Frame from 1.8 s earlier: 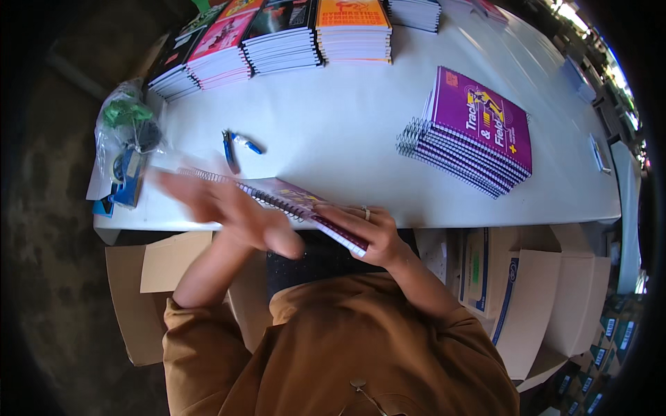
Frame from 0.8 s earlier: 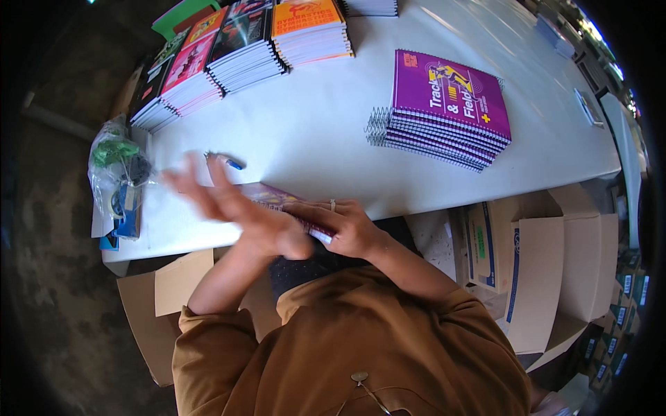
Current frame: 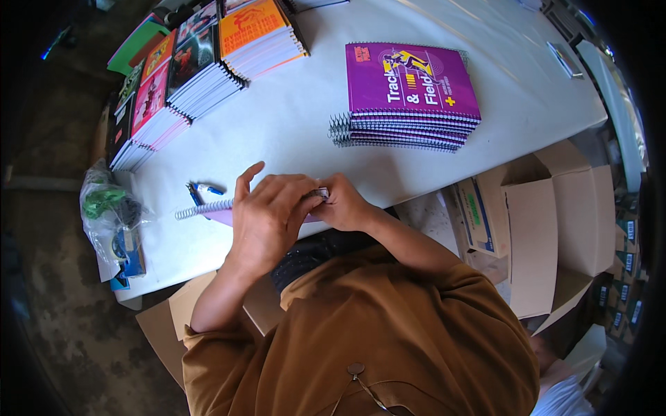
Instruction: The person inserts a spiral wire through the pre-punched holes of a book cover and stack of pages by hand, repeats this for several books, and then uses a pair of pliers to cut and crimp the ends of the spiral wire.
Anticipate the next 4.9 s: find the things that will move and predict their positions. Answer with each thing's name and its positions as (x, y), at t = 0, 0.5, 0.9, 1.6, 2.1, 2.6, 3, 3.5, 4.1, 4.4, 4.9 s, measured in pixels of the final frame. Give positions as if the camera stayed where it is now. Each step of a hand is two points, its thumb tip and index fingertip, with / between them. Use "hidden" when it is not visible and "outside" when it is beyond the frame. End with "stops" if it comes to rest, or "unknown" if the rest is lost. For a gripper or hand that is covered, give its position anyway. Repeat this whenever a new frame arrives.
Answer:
purple spiral notebook: (229, 214) (242, 202) (278, 217) (420, 70) (407, 76) (404, 79) (360, 116) (347, 121) (330, 101) stops
stack of purple spiral notebooks: (409, 97) (409, 97) (409, 97) (416, 94) (404, 93) (401, 96) (359, 129) (345, 134) (323, 147) stops
blue-handled pliers: (201, 191) (201, 191) (201, 191) (201, 191) (201, 191) (201, 191) (201, 191) (201, 191) (212, 193) (228, 221) (295, 221)
left hand: (309, 203)/(309, 175) (317, 184)/(314, 166) (298, 196)/(278, 171) (404, 110)/(400, 84) (335, 91)/(334, 105) (328, 64)/(365, 80) (290, 105)/(316, 113) (272, 111)/(291, 115) (230, 207)/(207, 194) (233, 216)/(248, 205) (294, 202)/(319, 198)
right hand: (297, 207)/(289, 191) (302, 188)/(297, 182) (298, 203)/(290, 188) (498, 105)/(485, 90) (472, 107)/(469, 99) (470, 77)/(430, 80) (425, 112)/(395, 105) (421, 131)/(396, 126) (269, 183)/(260, 160) (294, 173)/(292, 169) (286, 183)/(286, 169)

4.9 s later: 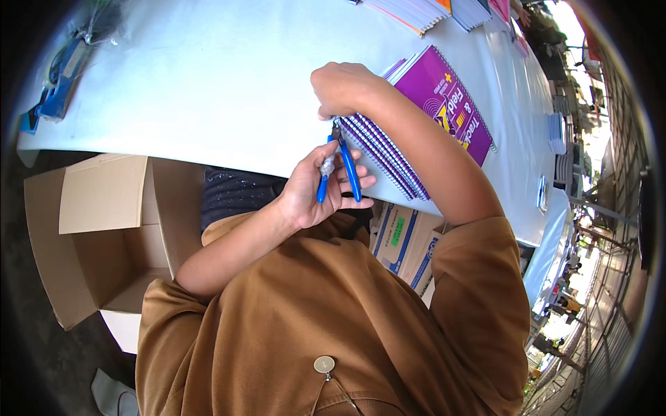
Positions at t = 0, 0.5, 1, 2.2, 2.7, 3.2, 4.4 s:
blue-handled pliers: (338, 164) (340, 164) (338, 163) (347, 160) (351, 157) (355, 155) (218, 94)
bunch of spiral wire offcuts: hidden hidden hidden hidden (336, 84) (338, 77) (304, 53)
left hand: (330, 141)/(361, 156) (331, 134)/(360, 157) (332, 130)/(355, 157) (343, 128)/(366, 159) (346, 129)/(370, 159) (348, 127)/(370, 162) (229, 85)/(231, 66)
right hand: (326, 114)/(334, 101) (328, 106)/(333, 96) (329, 106)/(329, 100) (339, 96)/(339, 88) (341, 91)/(344, 81) (339, 88)/(339, 77) (295, 40)/(310, 25)

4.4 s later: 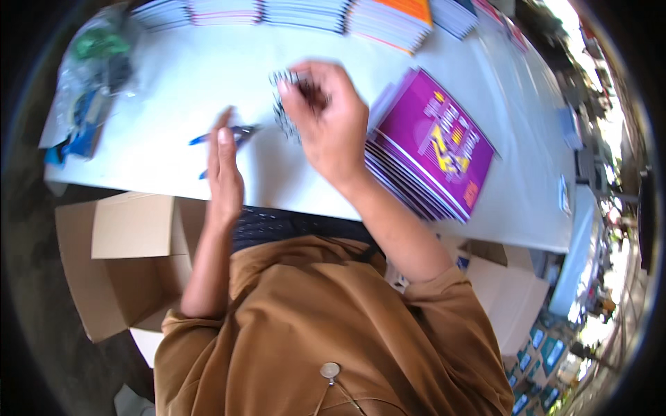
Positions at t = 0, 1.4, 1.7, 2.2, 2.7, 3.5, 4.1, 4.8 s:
blue-handled pliers: (229, 140) (282, 157) (361, 193) (358, 170) (348, 189) (350, 189) (345, 167) (336, 184)
left hand: (237, 132)/(237, 114) (266, 144)/(296, 169) (344, 161)/(388, 196) (363, 172)/(354, 187) (332, 157)/(373, 189) (342, 162)/(361, 192) (349, 168)/(337, 181) (338, 164)/(339, 186)
right hand: (281, 91)/(293, 75) (394, 162)/(402, 143) (399, 159)/(403, 144) (392, 164)/(404, 138) (392, 163)/(403, 136) (392, 164)/(408, 133) (382, 169)/(406, 124) (377, 174)/(406, 122)

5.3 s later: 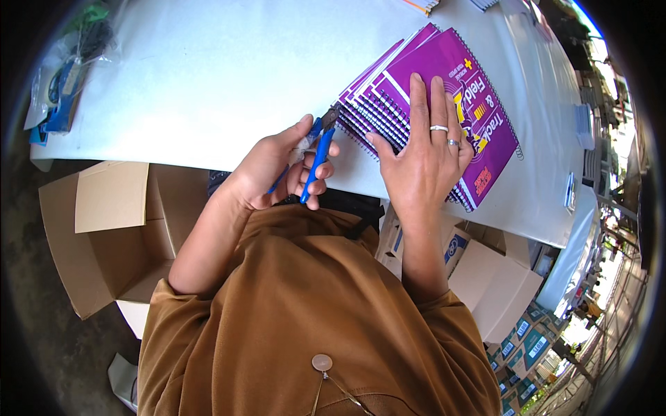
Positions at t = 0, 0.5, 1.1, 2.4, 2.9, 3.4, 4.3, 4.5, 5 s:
purple spiral notebook: (456, 111) (456, 111) (456, 111) (456, 111) (456, 111) (458, 110) (419, 106) (417, 108) (397, 106)
stack of purple spiral notebooks: (432, 120) (432, 120) (432, 120) (432, 120) (432, 120) (436, 115) (404, 112) (402, 112) (386, 110)
blue-handled pliers: (315, 151) (310, 153) (315, 150) (305, 152) (311, 132) (222, 76) stops
left hand: (305, 117)/(335, 154) (302, 118)/(338, 152) (313, 117)/(323, 150) (305, 118)/(324, 155) (304, 142)/(287, 125) (351, 138)/(332, 115) (318, 67)/(340, 64) (304, 79)/(322, 64) (310, 107)/(345, 103)
right hand: (375, 138)/(417, 78) (367, 133)/(402, 69) (366, 135)/(394, 69) (379, 116)/(380, 72) (373, 132)/(384, 74) (491, 81)/(461, 84) (508, 111)/(468, 87) (508, 106)/(464, 93) (484, 87)/(428, 77)

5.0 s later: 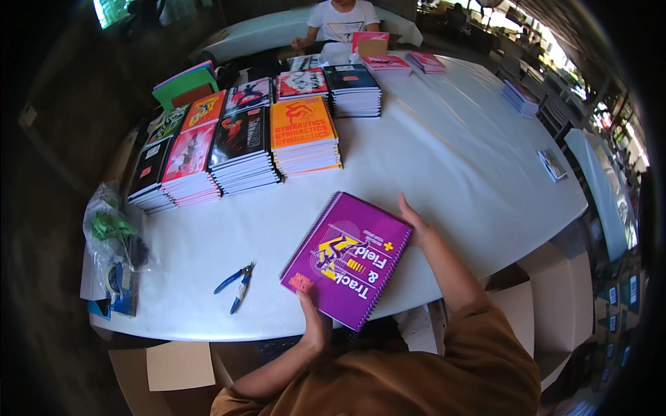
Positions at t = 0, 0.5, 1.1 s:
purple spiral notebook: (347, 258) (375, 250) (369, 247)
stack of purple spiral notebooks: (347, 262) (373, 256) (370, 254)
left hand: (294, 288)/(321, 271) (325, 211)/(342, 223) (297, 245)/(308, 252)
right hand: (401, 193)/(367, 215) (438, 265)/(418, 252) (414, 290)/(440, 261)

